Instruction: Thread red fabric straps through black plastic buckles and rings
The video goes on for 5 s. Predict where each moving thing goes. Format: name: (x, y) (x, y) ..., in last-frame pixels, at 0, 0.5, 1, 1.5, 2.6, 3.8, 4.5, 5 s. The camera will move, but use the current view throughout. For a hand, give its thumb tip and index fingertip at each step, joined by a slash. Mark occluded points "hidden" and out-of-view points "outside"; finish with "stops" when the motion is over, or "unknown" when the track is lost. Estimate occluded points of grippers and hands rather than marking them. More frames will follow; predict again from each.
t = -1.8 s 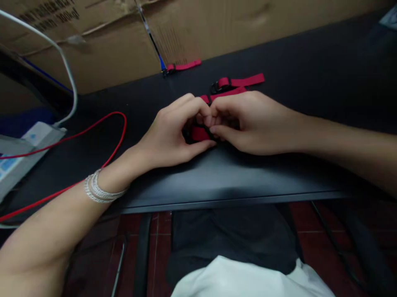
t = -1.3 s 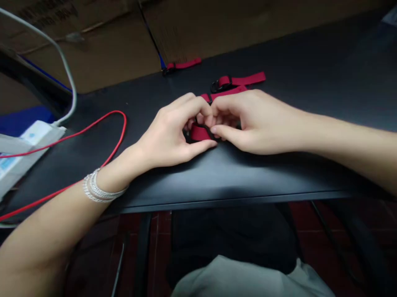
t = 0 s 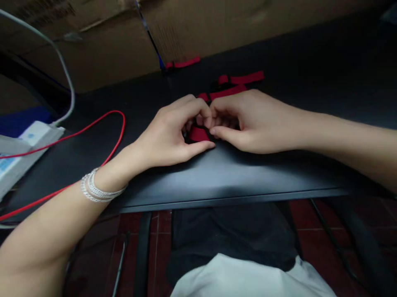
left hand: (215, 145)/(208, 129) (214, 144)/(208, 129) (214, 146)/(209, 131) (212, 146)/(209, 132) (214, 148)/(210, 132) (219, 149)/(209, 130) (214, 149)/(208, 134) (217, 143)/(216, 122)

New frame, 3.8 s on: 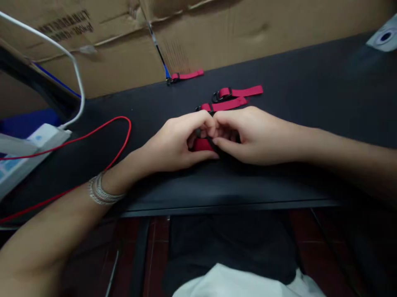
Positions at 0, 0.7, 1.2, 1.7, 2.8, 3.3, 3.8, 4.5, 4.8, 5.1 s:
red strap with black buckle: (202, 144) (201, 146) (204, 140) (203, 139) (203, 132) (200, 135) (196, 136) (200, 132) stops
left hand: (220, 157)/(212, 139) (216, 156)/(210, 142) (219, 151)/(218, 132) (221, 151)/(216, 129) (214, 139)/(211, 125) (217, 143)/(209, 130) (206, 144)/(206, 136) (214, 138)/(209, 124) (216, 140)/(210, 126) (218, 144)/(208, 128)
right hand: (217, 144)/(218, 143) (218, 147)/(218, 146) (218, 142)/(216, 139) (214, 138)/(214, 138) (216, 130)/(215, 130) (215, 135)/(211, 132) (213, 137)/(209, 133) stops

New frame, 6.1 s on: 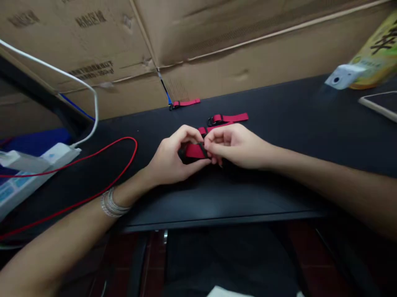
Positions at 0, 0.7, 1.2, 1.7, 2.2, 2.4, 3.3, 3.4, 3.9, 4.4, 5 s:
red strap with black buckle: (195, 151) (199, 150) (205, 146) (211, 145) (208, 145) (206, 145) (210, 138) (208, 139) (206, 140) (207, 139) (197, 150)
red strap with black buckle: (207, 130) (207, 130) (207, 130) (207, 130) (216, 132) (209, 132) hidden hidden hidden hidden hidden
red strap with black buckle: (229, 118) (229, 118) (229, 118) (227, 119) (217, 126) (209, 126) hidden hidden hidden hidden hidden
left hand: (210, 162)/(202, 145) (205, 157)/(201, 144) (204, 157)/(200, 143) (202, 153)/(199, 141) (202, 152)/(202, 132) (203, 151)/(202, 133) (208, 142)/(202, 133) (208, 142)/(202, 132) (205, 145)/(201, 136) (203, 146)/(201, 136) (198, 147)/(200, 136)
right hand: (208, 153)/(208, 153) (213, 145)/(213, 146) (217, 132)/(217, 134) (225, 126)/(222, 114) (217, 135)/(211, 124) (212, 135)/(210, 125) (207, 129)/(206, 123) (207, 129)/(205, 124) (207, 129)/(205, 127) (207, 131)/(204, 128) (197, 156)/(188, 139)

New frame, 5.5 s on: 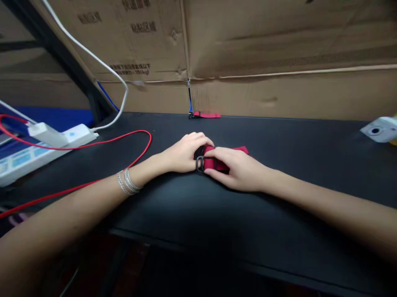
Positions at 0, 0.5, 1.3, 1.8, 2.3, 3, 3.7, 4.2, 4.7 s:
red strap with black buckle: (210, 163) (209, 163) (209, 163) (211, 158) (216, 153) (213, 156) (215, 148) (210, 148) (202, 146)
left hand: (207, 163)/(212, 151) (207, 163)/(212, 151) (207, 163)/(212, 151) (206, 159)/(214, 146) (213, 161)/(214, 148) (212, 161)/(210, 155) (209, 144)/(214, 145) (208, 138)/(207, 149) (205, 126)/(206, 147)
right hand: (207, 171)/(203, 161) (207, 173)/(204, 162) (206, 172)/(203, 162) (208, 165)/(206, 154) (209, 159)/(210, 150) (210, 163)/(210, 154) (211, 156)/(212, 152) (210, 160)/(211, 153) (211, 160)/(211, 152)

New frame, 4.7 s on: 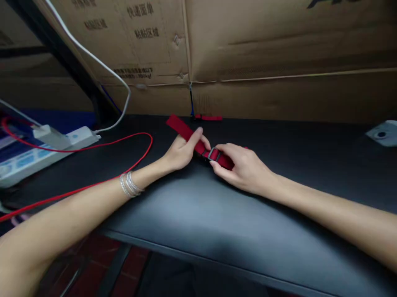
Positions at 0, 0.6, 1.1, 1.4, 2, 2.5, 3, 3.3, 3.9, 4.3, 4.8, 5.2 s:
red strap with black buckle: (203, 148) (208, 152) (206, 155) (206, 156) (210, 154) stops
left hand: (207, 129)/(207, 150) (220, 156)/(216, 153) (223, 160)/(213, 157) (219, 161)/(214, 158) (215, 158)/(215, 153) (216, 156)/(215, 151) (216, 164)/(216, 150) (215, 162)/(215, 149) (214, 159)/(214, 146) (215, 162)/(212, 148) (213, 161)/(212, 148) (211, 160)/(210, 148)
right hand: (212, 163)/(213, 155) (212, 166)/(207, 146) (208, 170)/(220, 162) (209, 169)/(218, 160) (213, 161)/(219, 159) (217, 153)/(224, 159) (217, 150)/(225, 158) (219, 149)/(224, 157) (220, 147)/(226, 154) stops

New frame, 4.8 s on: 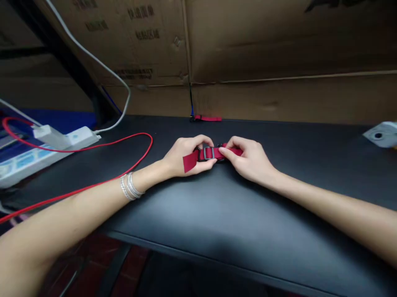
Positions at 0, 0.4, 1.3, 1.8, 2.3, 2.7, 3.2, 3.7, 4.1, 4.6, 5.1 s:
red strap with black buckle: (210, 153) (210, 153) (212, 138) (214, 136) (210, 143) (210, 150) (208, 151) (210, 160) (212, 158) stops
left hand: (213, 162)/(211, 148) (210, 160)/(209, 149) (204, 142)/(195, 136) (202, 143)/(193, 136) (205, 148)/(199, 143) (209, 156)/(205, 151) (209, 156)/(206, 149) (211, 170)/(214, 159) (211, 167)/(215, 157) (210, 164)/(213, 153) (210, 164)/(213, 153)
right hand: (219, 149)/(226, 156) (221, 148)/(228, 155) (238, 134)/(243, 142) (241, 130)/(245, 138) (221, 150)/(222, 129) (217, 154)/(215, 148) (210, 168)/(209, 151) (211, 167)/(207, 153) (216, 160)/(210, 149) (224, 159)/(222, 155) (220, 166)/(222, 164)

